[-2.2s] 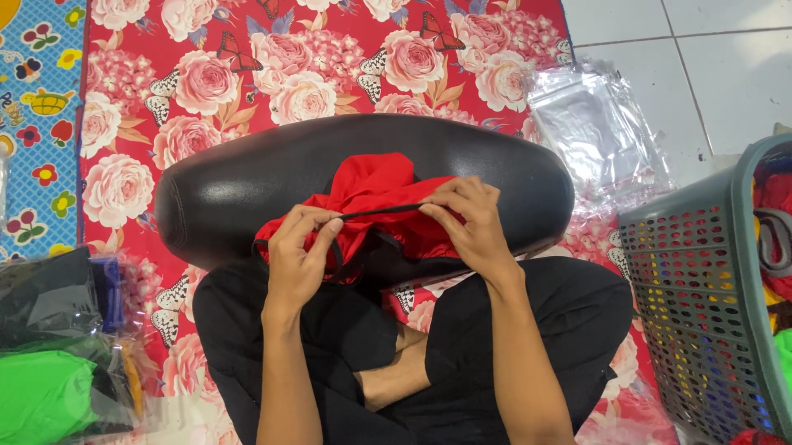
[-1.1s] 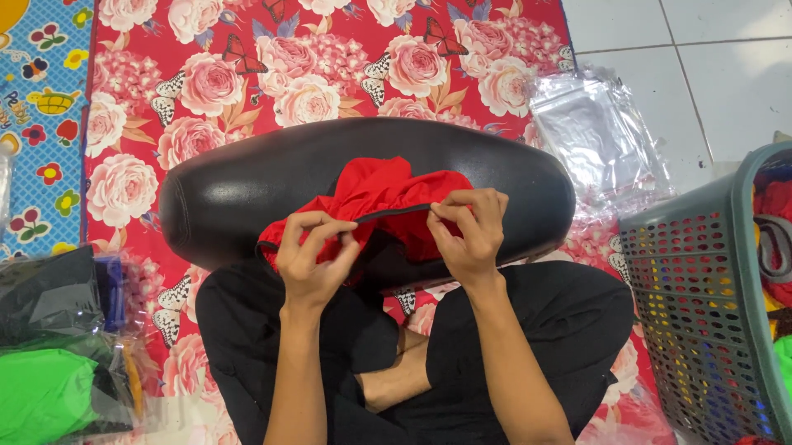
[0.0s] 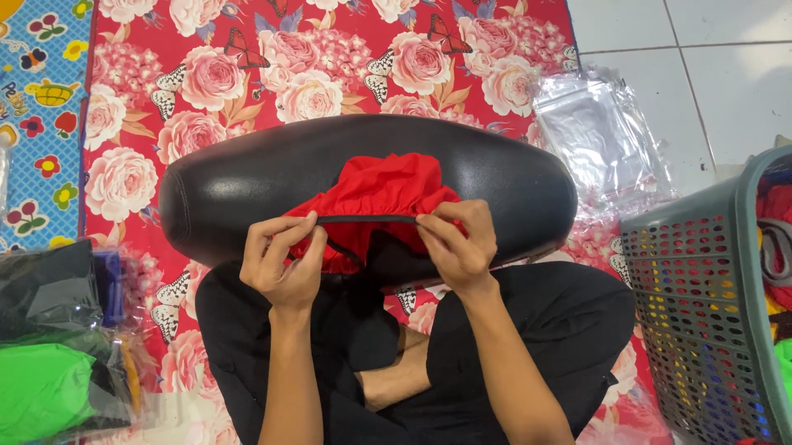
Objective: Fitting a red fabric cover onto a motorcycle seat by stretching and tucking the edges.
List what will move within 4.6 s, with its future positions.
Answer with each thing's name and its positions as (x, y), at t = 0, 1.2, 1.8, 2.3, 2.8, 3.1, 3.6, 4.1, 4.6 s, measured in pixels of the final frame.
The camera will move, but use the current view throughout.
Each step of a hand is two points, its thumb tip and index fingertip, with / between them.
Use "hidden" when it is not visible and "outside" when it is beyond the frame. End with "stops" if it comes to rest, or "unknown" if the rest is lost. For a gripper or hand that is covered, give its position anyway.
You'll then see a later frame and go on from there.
left hand: (309, 214)/(316, 215) (335, 214)/(339, 230) (367, 234)/(362, 227) (380, 228)/(379, 220) (364, 216)/(373, 218) (330, 215)/(338, 219) (299, 208)/(304, 211) (343, 216)/(349, 209) (326, 208)/(329, 217)
right hand: (421, 209)/(421, 218) (452, 191)/(448, 199) (433, 208)/(436, 201) (424, 212)/(425, 219) (412, 218)/(416, 226) (437, 200)/(439, 209) (479, 177)/(479, 184) (444, 194)/(447, 195) (440, 194)/(439, 204)

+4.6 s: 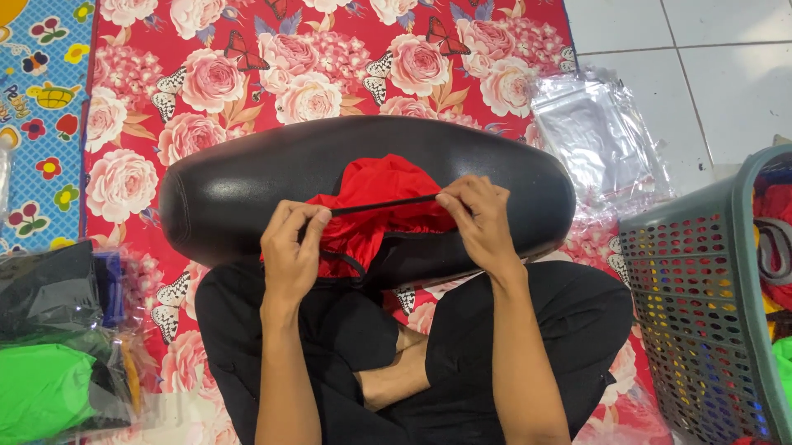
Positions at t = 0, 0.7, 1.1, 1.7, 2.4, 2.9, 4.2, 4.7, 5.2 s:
red fabric seat cover with black trim: (375, 208) (375, 205) (379, 201) (371, 203) (407, 223) (401, 229) (402, 222) (392, 222) (396, 222)
left hand: (324, 208)/(327, 217) (342, 210)/(343, 209) (356, 222)/(344, 203) (343, 219)/(345, 221) (322, 210)/(326, 212) (329, 213)/(337, 223) (374, 228)/(376, 221) (331, 215)/(334, 221) (303, 210)/(311, 216)
right hand: (438, 194)/(436, 203) (429, 202)/(425, 199) (432, 202)/(428, 210) (427, 205)/(417, 210) (477, 180)/(474, 191) (433, 203)/(429, 209) (403, 219)/(406, 224) (422, 202)/(425, 207) (466, 179)/(471, 184)

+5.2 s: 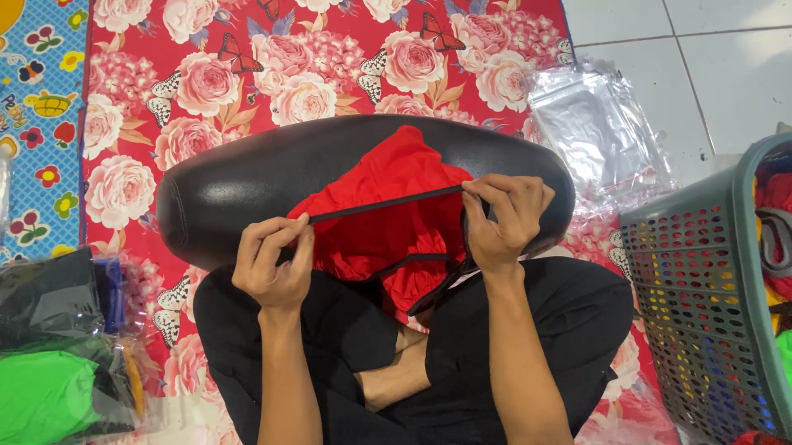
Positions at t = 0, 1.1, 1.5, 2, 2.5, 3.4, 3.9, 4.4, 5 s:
red fabric seat cover with black trim: (390, 222) (391, 227) (391, 227) (389, 221) (372, 225) (386, 204) (383, 209) (384, 217) (386, 216)
left hand: (297, 212)/(305, 219) (315, 208)/(319, 229) (358, 219)/(356, 218) (359, 230)/(346, 219) (330, 214)/(329, 217) (310, 211)/(308, 214) (347, 220)/(350, 219) (311, 210)/(318, 236) (312, 208)/(320, 235)
right hand: (459, 177)/(465, 182) (447, 188)/(439, 201) (415, 215)/(416, 215) (420, 207)/(414, 214) (396, 236)/(397, 217) (479, 182)/(481, 182) (430, 207)/(430, 202) (456, 194)/(456, 206) (461, 193)/(460, 204)

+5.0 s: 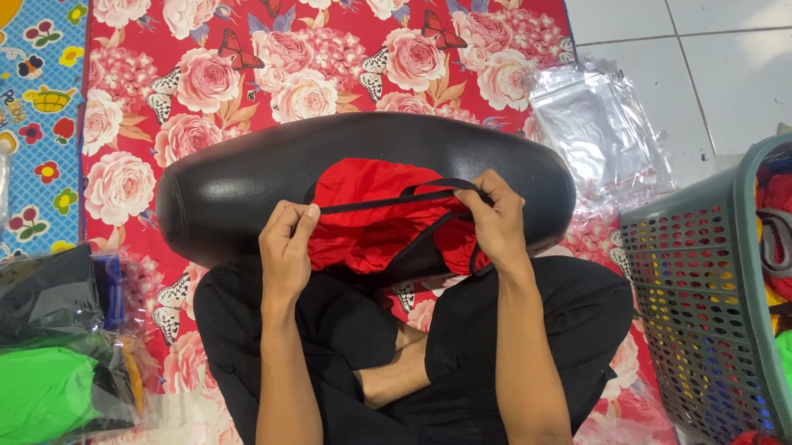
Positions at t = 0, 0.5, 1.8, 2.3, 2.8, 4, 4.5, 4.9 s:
red fabric seat cover with black trim: (386, 214) (381, 218) (374, 241) (366, 239) (368, 240) (368, 240) (375, 243) (382, 244)
left hand: (312, 205)/(320, 232) (353, 222)/(357, 242) (390, 235)/(391, 231) (385, 229)/(381, 232) (386, 232)/(384, 234) (388, 232)/(387, 235) (387, 231)/(385, 231) (371, 223)/(368, 219)
right hand: (462, 191)/(460, 202) (427, 235)/(433, 176) (397, 233)/(406, 225) (389, 228)/(387, 219) (394, 227)/(392, 221) (402, 223)/(400, 226) (416, 212)/(415, 204) (734, 242)/(744, 247)

